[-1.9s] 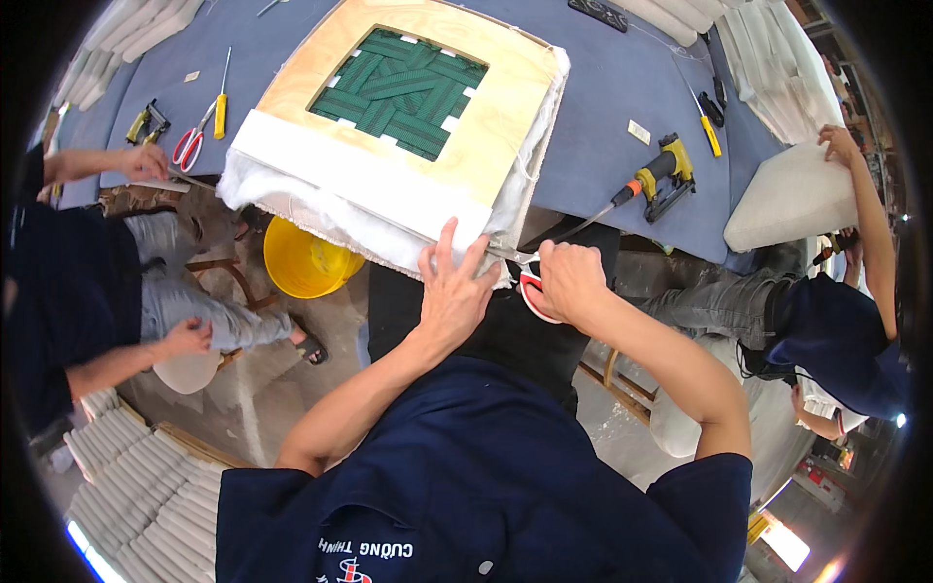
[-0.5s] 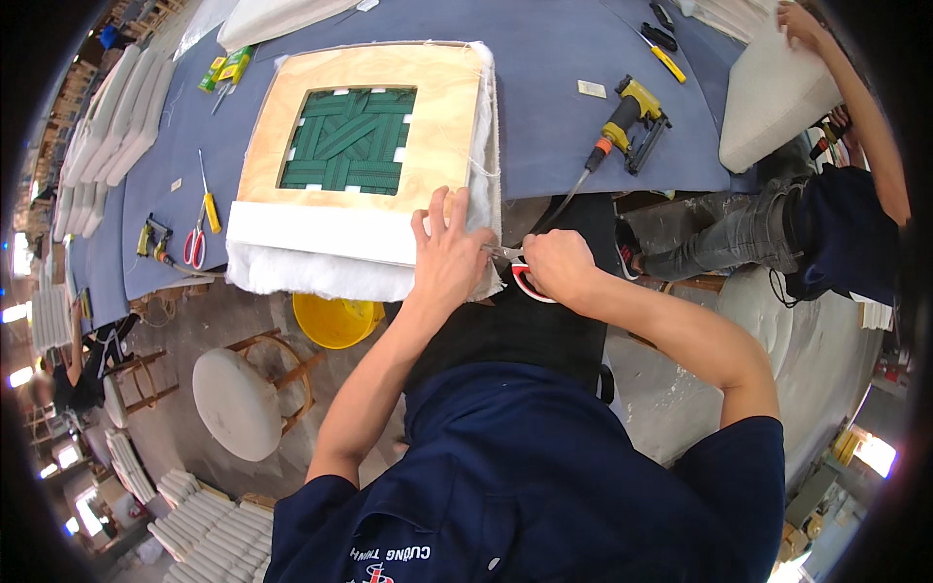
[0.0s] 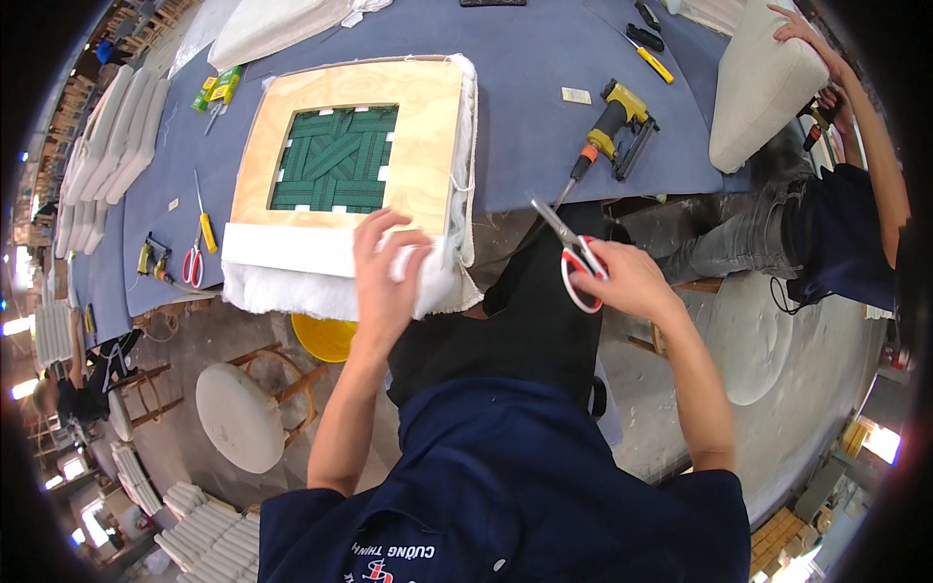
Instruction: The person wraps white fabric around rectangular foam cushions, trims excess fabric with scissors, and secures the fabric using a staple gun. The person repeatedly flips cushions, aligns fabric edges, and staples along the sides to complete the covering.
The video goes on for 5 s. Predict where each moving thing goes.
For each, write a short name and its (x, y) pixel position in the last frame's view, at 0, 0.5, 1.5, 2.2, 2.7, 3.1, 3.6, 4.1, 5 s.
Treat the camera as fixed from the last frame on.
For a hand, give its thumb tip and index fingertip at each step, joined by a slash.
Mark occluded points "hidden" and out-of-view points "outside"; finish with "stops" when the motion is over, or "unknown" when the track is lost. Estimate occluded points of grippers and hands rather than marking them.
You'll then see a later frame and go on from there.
white fabric-covered seat cushion with plywood base: (350, 182) (350, 182) (304, 83) outside outside outside outside outside (370, 24)
red and white handled scissors: (574, 255) (516, 120) stops
left hand: (421, 247)/(422, 239) (254, 362)/(239, 356) (205, 81)/(167, 90) (424, 112)/outside outside outside (210, 14)/outside (264, 50)/outside outside
right hand: (574, 281)/(586, 264) (516, 183)/(522, 165) (464, 276)/(458, 272) (536, 60)/outside outside outside outside outside outside

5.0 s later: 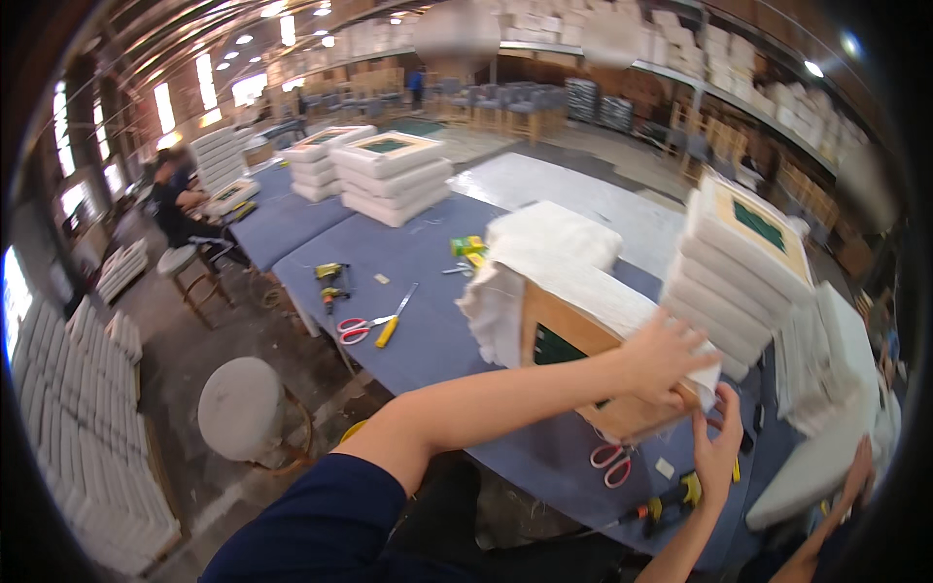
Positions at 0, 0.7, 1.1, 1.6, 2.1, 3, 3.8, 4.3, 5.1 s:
white fabric-covered seat cushion with plywood base: (590, 343) (573, 337) (576, 352) (561, 372) (553, 373) (506, 349) (488, 339) (546, 370) (609, 376)
left hand: (677, 402)/(714, 353) (684, 402)/(711, 383) (513, 265)/(520, 242) (489, 346)/(498, 299) (666, 380)/(690, 356) (431, 276)/(457, 225) (424, 279)/(432, 226) (438, 332)/(436, 280) (613, 364)/(624, 298)
right hand: (697, 414)/(718, 384) (649, 401)/(679, 379) (676, 381)/(708, 324) (636, 386)/(663, 378) (622, 391)/(652, 380) (628, 412)/(623, 401) (581, 403)/(583, 415) (559, 395)/(603, 344) (646, 368)/(650, 336)

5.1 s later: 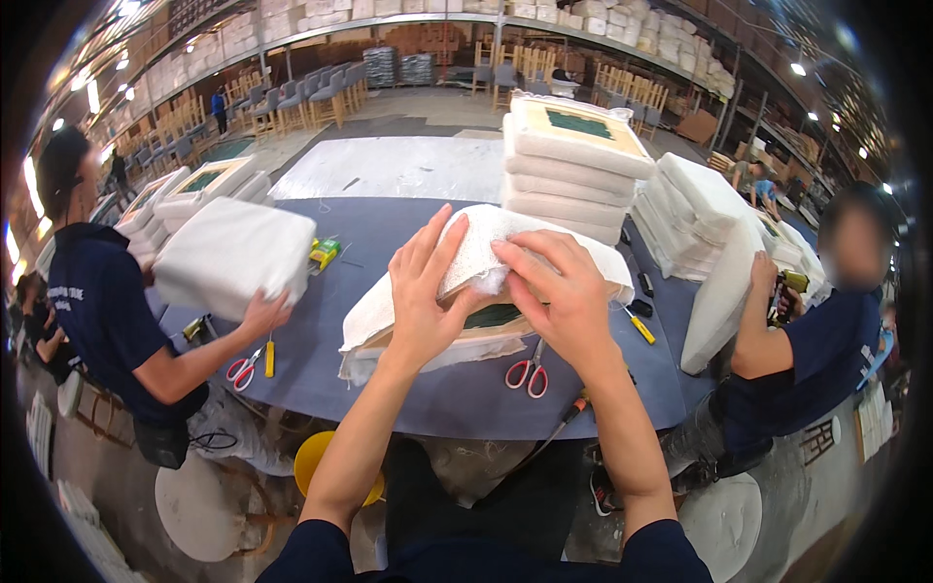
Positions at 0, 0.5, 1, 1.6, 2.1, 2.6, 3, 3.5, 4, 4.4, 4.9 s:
white fabric-covered seat cushion with plywood base: (481, 299) (507, 289) (523, 293) (537, 284) (509, 287) (493, 280) (501, 317) (447, 357) (447, 352) (434, 347) (440, 343)
left hand: (481, 288)/(465, 225) (504, 246)/(510, 240) (584, 297)/(570, 255) (594, 321)/(598, 296) (570, 314)/(585, 254) (509, 290)/(551, 235) (503, 350)/(521, 291) (401, 421)/(408, 355) (418, 418)/(429, 401) (387, 407)/(406, 379) (375, 398)/(403, 375)
right hand: (512, 278)/(502, 249) (556, 251)/(551, 246) (600, 266)/(605, 265) (616, 298)/(637, 280) (605, 290)/(612, 276) (574, 286)/(582, 281) (536, 336)/(541, 347) (446, 421)/(446, 416) (464, 432)/(462, 438) (455, 432)/(445, 411) (443, 420)/(444, 436)

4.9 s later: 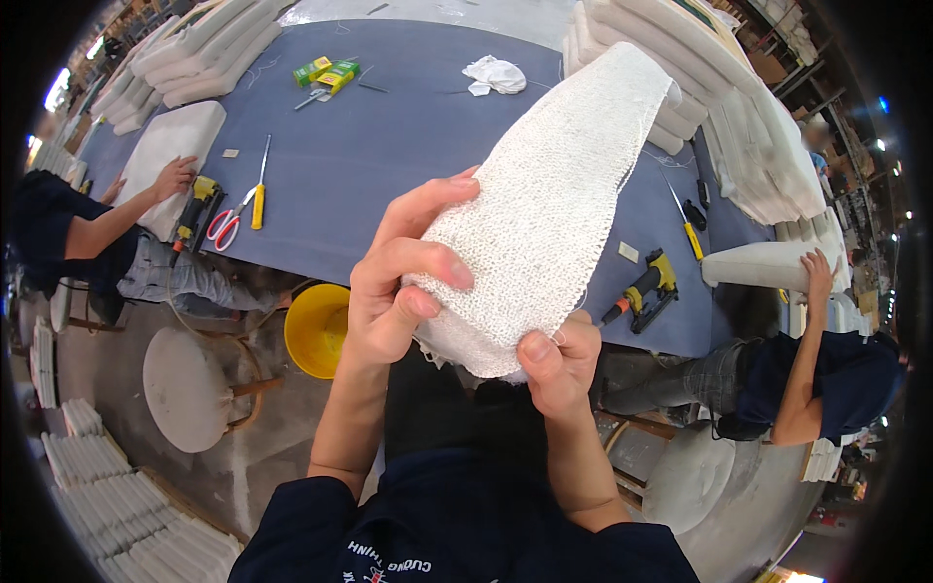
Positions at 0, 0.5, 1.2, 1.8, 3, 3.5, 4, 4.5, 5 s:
white fabric-covered seat cushion with plywood base: (536, 219) (495, 188) (534, 207) (539, 207) (551, 204) (511, 173) (511, 180) (519, 166) (516, 159)
yellow and black pneumatic staple gun: (646, 289) (646, 289) (646, 289) (646, 289) (646, 289) (638, 304) (625, 330) (596, 379) (540, 347)
small beige rectangular card: (628, 252) (628, 252) (668, 196) (516, 261) (686, 221) (656, 240) (633, 253) (617, 263) (617, 263)
left hand: (419, 313)/(467, 265) (507, 304)/(366, 212) (557, 288)/(456, 178) (542, 300)/(448, 182) (547, 284)/(476, 208) (508, 236)/(470, 191) (519, 220)/(488, 174) (483, 252)/(434, 213) (456, 258)/(437, 226)
right hand: (516, 344)/(507, 361) (492, 315)/(481, 306) (666, 211)/(658, 228) (522, 252)/(551, 260) (687, 223)/(677, 214) (638, 252)/(651, 250) (662, 259)/(680, 241) (576, 345)/(585, 305) (530, 342)/(539, 304)

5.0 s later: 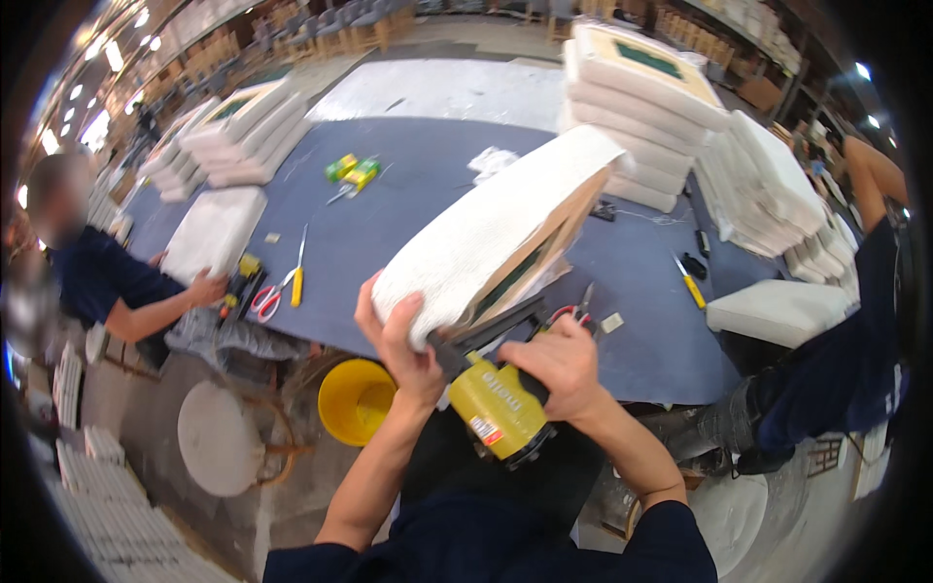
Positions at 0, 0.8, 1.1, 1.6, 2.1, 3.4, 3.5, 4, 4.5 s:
white fabric-covered seat cushion with plywood base: (499, 240) (522, 251) (459, 281) (464, 292) stops
yellow and black pneumatic staple gun: (503, 386) (656, 335) stops
left hand: (437, 322)/(414, 296) (433, 326)/(420, 293) (338, 317)/(343, 274) (434, 410)/(449, 364) (511, 405)/(527, 388) (396, 296)/(381, 272) (400, 298)/(386, 273) (410, 297)/(395, 275) (409, 295)/(395, 272)
right hand: (503, 387)/(501, 352) (616, 353)/(627, 340) (616, 355)/(624, 344) (612, 353)/(625, 341) (612, 354)/(625, 342) (619, 358)/(629, 345) (624, 360)/(632, 347) (555, 372)/(559, 350) (472, 339)/(466, 303)

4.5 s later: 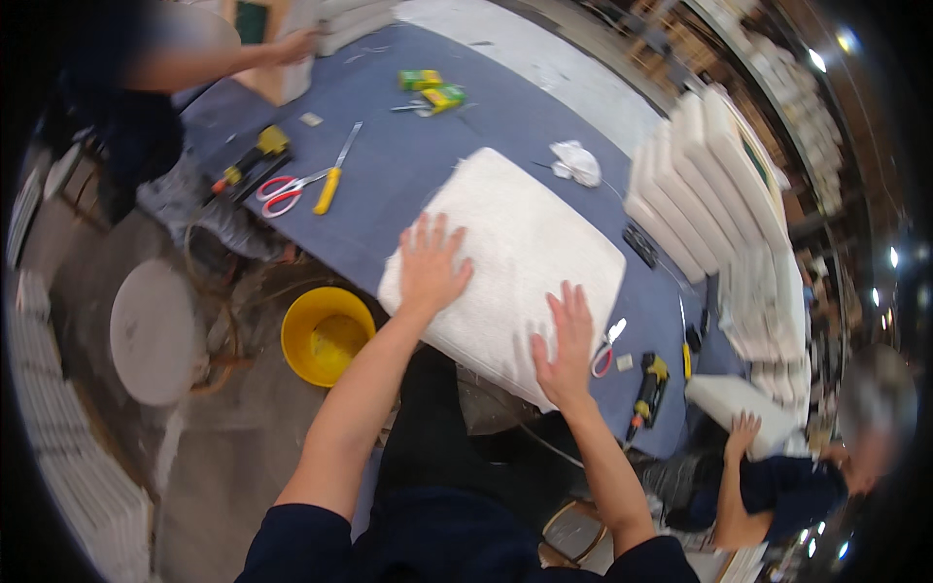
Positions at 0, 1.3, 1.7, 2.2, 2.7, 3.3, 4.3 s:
left hand: (467, 260)/(460, 227) (461, 259)/(457, 227) (459, 256)/(456, 223) (483, 293)/(493, 258) (537, 404)/(558, 396) (594, 307)/(610, 276) (502, 407)/(540, 390)
right hand: (534, 342)/(546, 307) (551, 358)/(569, 335) (555, 361)/(573, 340) (543, 407)/(532, 400) (539, 401)/(523, 393) (523, 396)/(510, 394) (567, 404)/(533, 390)

